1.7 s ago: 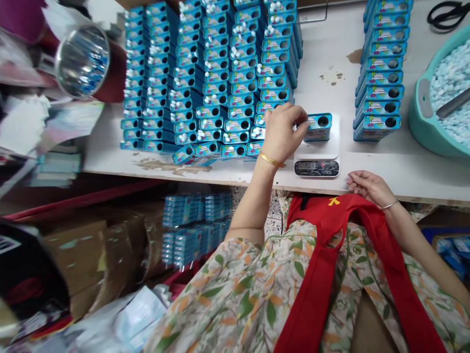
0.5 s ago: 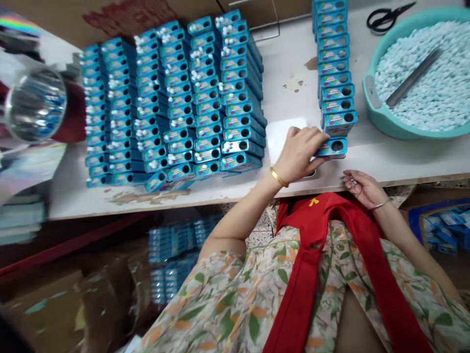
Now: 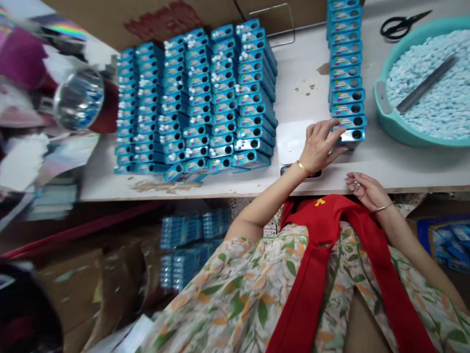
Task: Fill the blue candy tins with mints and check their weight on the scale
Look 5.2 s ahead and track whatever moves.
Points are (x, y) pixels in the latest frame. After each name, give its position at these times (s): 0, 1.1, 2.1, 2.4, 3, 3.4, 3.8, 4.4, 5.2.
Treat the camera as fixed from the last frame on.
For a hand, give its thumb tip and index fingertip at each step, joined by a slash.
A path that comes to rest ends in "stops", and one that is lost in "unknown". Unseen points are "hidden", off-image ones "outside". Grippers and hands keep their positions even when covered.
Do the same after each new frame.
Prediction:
blue candy tin: (351, 138) (345, 139) (351, 159) (349, 156) (352, 141) stops
blue candy tin: (250, 159) (250, 159) (250, 159) (250, 159) (250, 159) (253, 157) (281, 140) (294, 132) (294, 132)
left hand: (345, 148)/(342, 129) (310, 149)/(308, 135) (348, 168)/(358, 160) (349, 170)/(358, 164) (356, 148)/(360, 134) (274, 157)/(262, 147) (282, 149)/(279, 147) (284, 130)/(280, 117) (289, 149)/(287, 130)
right hand: (353, 176)/(350, 176) (351, 176)/(347, 176) (358, 165)/(353, 170) (359, 162)/(358, 167) (359, 173)/(356, 169) (349, 172)/(346, 170) (331, 172)/(329, 173) (339, 177)/(338, 173) (329, 170)/(332, 170)

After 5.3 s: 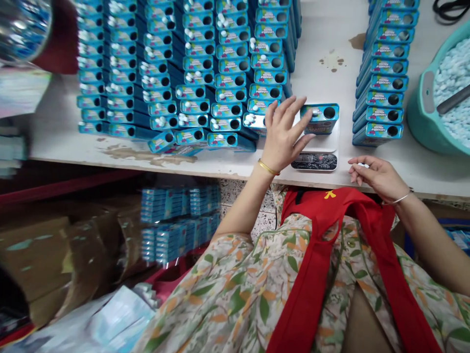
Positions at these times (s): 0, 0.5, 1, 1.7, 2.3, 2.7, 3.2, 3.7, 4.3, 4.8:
small handful of white mints: hidden hidden hidden outside (337, 100) (346, 86) (372, 119) hidden hidden hidden
left hand: (317, 139)/(316, 114) (318, 131)/(317, 111) (299, 138)/(298, 120) (286, 147)/(290, 142) (286, 155)/(289, 153) (284, 152)/(288, 151) (278, 155)/(281, 156) stops
right hand: (349, 165)/(349, 165) (332, 119)/(332, 120) (388, 75)/(387, 61) outside (330, 110)/(323, 109) (322, 100)/(327, 102) (363, 117)/(370, 114) (323, 103)/(327, 105) (341, 94)/(342, 93) (332, 103)/(327, 98)

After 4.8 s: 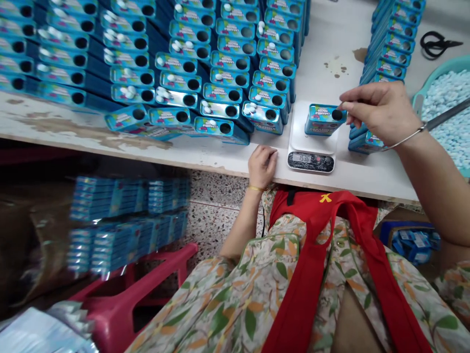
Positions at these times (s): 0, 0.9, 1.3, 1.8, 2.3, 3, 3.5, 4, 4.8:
blue candy tin: (325, 120) (325, 120) (327, 121) (329, 122) (329, 122) (337, 65) (364, 1) stops
blue candy tin: (262, 116) (262, 116) (262, 116) (262, 116) (262, 116) (262, 116) (262, 116) (262, 116) (327, 122)
left hand: (276, 153)/(278, 155) (280, 154)/(280, 153) (333, 143)/(328, 117) (288, 118)/(288, 99) (305, 117)/(298, 98) (327, 73)/(338, 53) (359, 1)/outside (297, 103)/(291, 86) (330, 125)/(328, 123)
right hand: (341, 107)/(337, 102) (356, 171)/(353, 169) (357, 173)/(352, 170) (357, 172)/(352, 169) (356, 172)/(352, 169) (357, 172)/(349, 172) (352, 171)/(342, 173) (353, 171)/(347, 171) (355, 171)/(350, 170)

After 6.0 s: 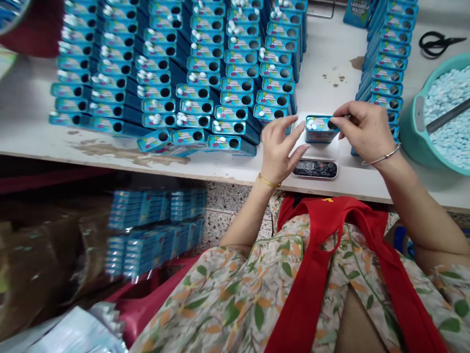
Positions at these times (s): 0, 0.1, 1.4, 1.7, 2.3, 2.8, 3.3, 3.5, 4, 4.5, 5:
blue candy tin: (321, 128) (321, 128) (321, 128) (321, 128) (321, 128) (321, 128) (321, 128) (324, 127) (359, 21) stops
blue candy tin: (272, 115) (272, 115) (272, 115) (272, 115) (272, 115) (272, 115) (272, 115) (272, 115) (272, 115) (272, 115) (314, 123)
small handful of white mints: hidden hidden hidden hidden (353, 124) (364, 131) hidden hidden hidden hidden (363, 185)
left hand: (308, 146)/(304, 124) (315, 147)/(310, 123) (277, 159)/(274, 152) (278, 161)/(275, 155) (277, 161)/(276, 157) (277, 161)/(275, 158) (312, 146)/(308, 123) (324, 127)/(329, 111) (350, 29)/(363, 12) (294, 106)/(290, 95) (313, 129)/(310, 127)

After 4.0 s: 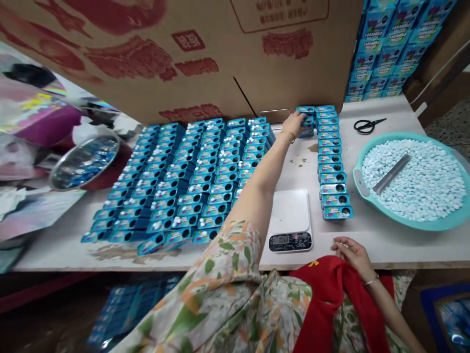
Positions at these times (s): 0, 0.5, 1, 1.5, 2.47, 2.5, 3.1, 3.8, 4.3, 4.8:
blue candy tin: (244, 207) (244, 207) (275, 208) (286, 206) stops
small handful of white mints: hidden hidden (339, 252) (338, 263) (294, 200) (293, 200) hidden hidden hidden hidden
small handful of white mints: hidden hidden hidden hidden hidden hidden hidden (340, 199) (326, 201) (314, 203)
left hand: (302, 128)/(307, 119) (262, 194)/(258, 186) (275, 212)/(274, 209) (273, 217)/(271, 209) (263, 242)/(264, 239) stops
right hand: (337, 243)/(335, 241) (337, 244)/(336, 239) (331, 256)/(333, 245) (330, 268)/(331, 257) (288, 206)/(286, 206) (288, 206)/(284, 206) (404, 197)/(413, 186) (333, 198)/(334, 193) (288, 205)/(281, 208) (305, 196)/(309, 198)

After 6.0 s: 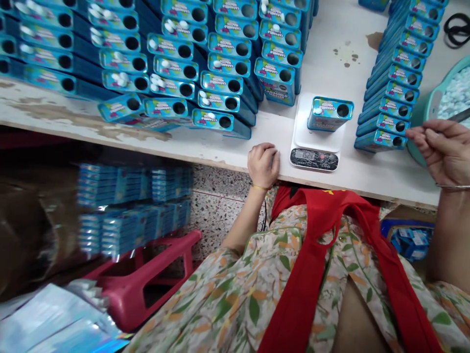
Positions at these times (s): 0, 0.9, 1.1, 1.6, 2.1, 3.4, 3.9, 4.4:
blue candy tin: (330, 114) (330, 114) (330, 114) (329, 118) (366, 40) outside stops
blue candy tin: (275, 79) (275, 79) (275, 79) (275, 79) (275, 79) (329, 108) (329, 113) (329, 113)
left hand: (278, 153)/(278, 153) (306, 144)/(301, 118) (333, 135)/(331, 106) (338, 134)/(332, 81) (361, 52)/(369, 32) (328, 113)/(326, 110) (299, 124)/(293, 121) (279, 148)/(278, 150)
right hand: (418, 131)/(427, 124) (418, 146)/(416, 154) (402, 148)/(399, 154) (356, 108)/(358, 118) (454, 139)/(462, 132) outside unknown

